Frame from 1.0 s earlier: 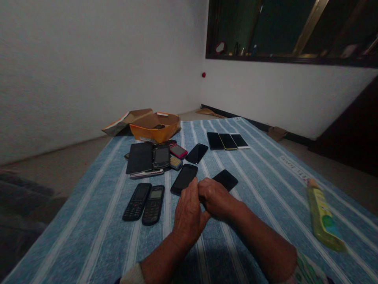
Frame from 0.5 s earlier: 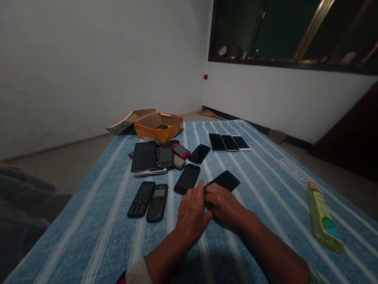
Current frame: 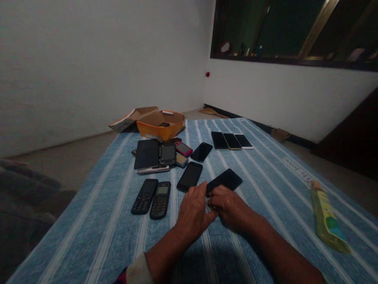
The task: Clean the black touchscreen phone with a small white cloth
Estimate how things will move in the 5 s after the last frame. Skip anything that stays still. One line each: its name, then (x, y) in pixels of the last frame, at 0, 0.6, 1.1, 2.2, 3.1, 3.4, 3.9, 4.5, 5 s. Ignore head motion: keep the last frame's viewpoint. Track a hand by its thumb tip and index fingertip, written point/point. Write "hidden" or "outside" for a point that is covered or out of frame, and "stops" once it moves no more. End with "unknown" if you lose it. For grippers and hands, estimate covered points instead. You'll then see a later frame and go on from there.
small white cloth: (210, 206) (223, 193) (225, 186) (210, 195) (210, 185) (210, 182) (224, 171) (207, 187) (208, 192)
left hand: (212, 208)/(208, 184) (215, 206)/(212, 190) (214, 205)/(211, 190) (213, 204)/(211, 191) (209, 203)/(207, 183) (212, 204)/(208, 184) (212, 204)/(208, 185) (209, 203)/(205, 180) (209, 202)/(206, 181)
right hand: (213, 207)/(213, 215) (228, 195)/(222, 200) (231, 190)/(222, 194) (216, 197)/(204, 192) (207, 194)/(199, 195) (214, 184)/(207, 185) (229, 174)/(221, 174) (213, 196)/(204, 199) (212, 194)/(200, 189)

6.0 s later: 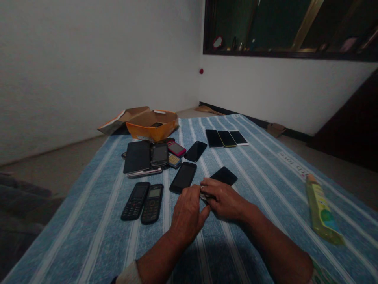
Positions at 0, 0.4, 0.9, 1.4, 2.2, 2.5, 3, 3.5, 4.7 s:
small white cloth: (204, 192) (204, 192) (203, 190) (202, 189) (222, 171) (210, 180) (225, 176) (212, 193) (228, 180)
left hand: (205, 204)/(205, 194) (207, 204)/(205, 195) (204, 203)/(201, 183) (205, 203)/(203, 185) stops
right hand: (210, 198)/(200, 200) (210, 198)/(202, 201) (204, 200)/(195, 201) (207, 190)/(199, 191) (230, 177)/(219, 173) (216, 185)/(208, 183) (232, 183)/(220, 176) (223, 203)/(209, 194) (235, 187)/(224, 179)

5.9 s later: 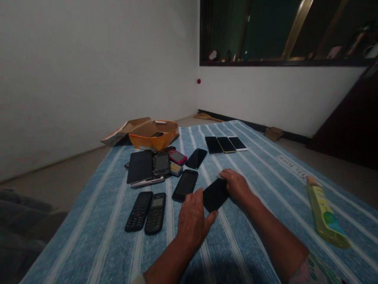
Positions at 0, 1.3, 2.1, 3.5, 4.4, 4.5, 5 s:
small white cloth: (221, 175) (234, 177) (240, 179) (227, 194) (225, 199) (226, 198) (233, 190)
left hand: (210, 211)/(204, 191) (216, 203)/(205, 186) (216, 202)/(206, 187) (218, 202)/(206, 187) (217, 203)/(207, 187) (218, 204)/(207, 188) (211, 212)/(207, 190)
right hand: (228, 181)/(217, 178) (240, 180)/(228, 180) (243, 181)/(237, 181) (233, 197)/(226, 198) (229, 202)/(224, 205) (232, 201)/(224, 202) (238, 193)/(231, 194)

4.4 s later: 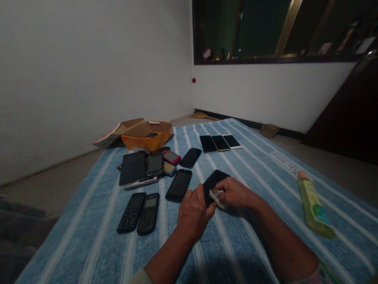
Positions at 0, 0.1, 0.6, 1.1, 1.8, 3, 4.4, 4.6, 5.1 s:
small white cloth: (217, 197) (219, 197) (226, 188) (209, 207) (222, 174) (200, 189) (220, 171) (206, 181) (204, 181)
left hand: (211, 202)/(200, 186) (211, 203)/(201, 187) (205, 211)/(201, 189) (202, 210)/(199, 187) (208, 209)/(204, 191) (207, 208)/(197, 195) (202, 202)/(206, 187) (206, 200)/(204, 185) (205, 200)/(199, 181)
right hand: (222, 200)/(217, 204) (224, 199)/(217, 200) (231, 191)/(225, 193) (214, 209)/(207, 213) (226, 178)/(218, 178) (204, 192)/(197, 193) (225, 173)/(215, 172) (212, 183)/(204, 186) (210, 184)/(202, 187)

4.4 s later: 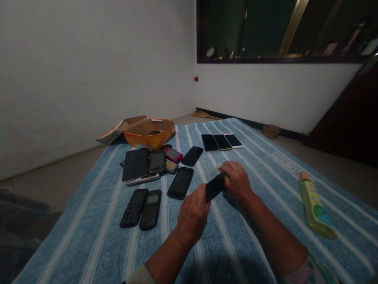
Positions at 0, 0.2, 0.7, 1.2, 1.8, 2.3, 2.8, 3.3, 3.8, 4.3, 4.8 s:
small white cloth: (221, 170) (208, 179) (205, 179) (217, 172) (232, 163) (235, 167) (236, 166) (234, 171) (234, 174) (233, 172) (234, 168)
left hand: (204, 199)/(207, 184) (207, 198)/(206, 183) (206, 197)/(201, 179) (205, 199)/(208, 180) (204, 201)/(206, 180) (203, 200)/(205, 180) (204, 200)/(204, 179) (204, 201)/(202, 179) (204, 201)/(199, 179) stops
right hand: (226, 172)/(217, 171) (213, 181)/(205, 184) (212, 182)/(204, 185) (224, 176)/(214, 174) (235, 166)/(227, 161) (235, 170)/(228, 166) (236, 167)/(230, 165) (236, 173)/(229, 173) (238, 177)/(233, 179) (237, 175)/(231, 176) (239, 169)/(230, 165)

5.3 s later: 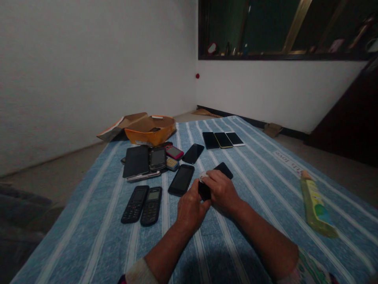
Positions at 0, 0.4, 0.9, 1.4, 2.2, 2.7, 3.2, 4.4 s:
small white cloth: (203, 177) (200, 180) (208, 174) (213, 169) (229, 165) (205, 179) (200, 180) (198, 191)
right hand: (206, 182)/(201, 180) (202, 185)/(200, 187) (209, 180)/(203, 180) (217, 174)/(209, 172) (234, 169)/(225, 164) (208, 181)/(202, 181) (202, 187)/(197, 188) (200, 196)/(199, 200)

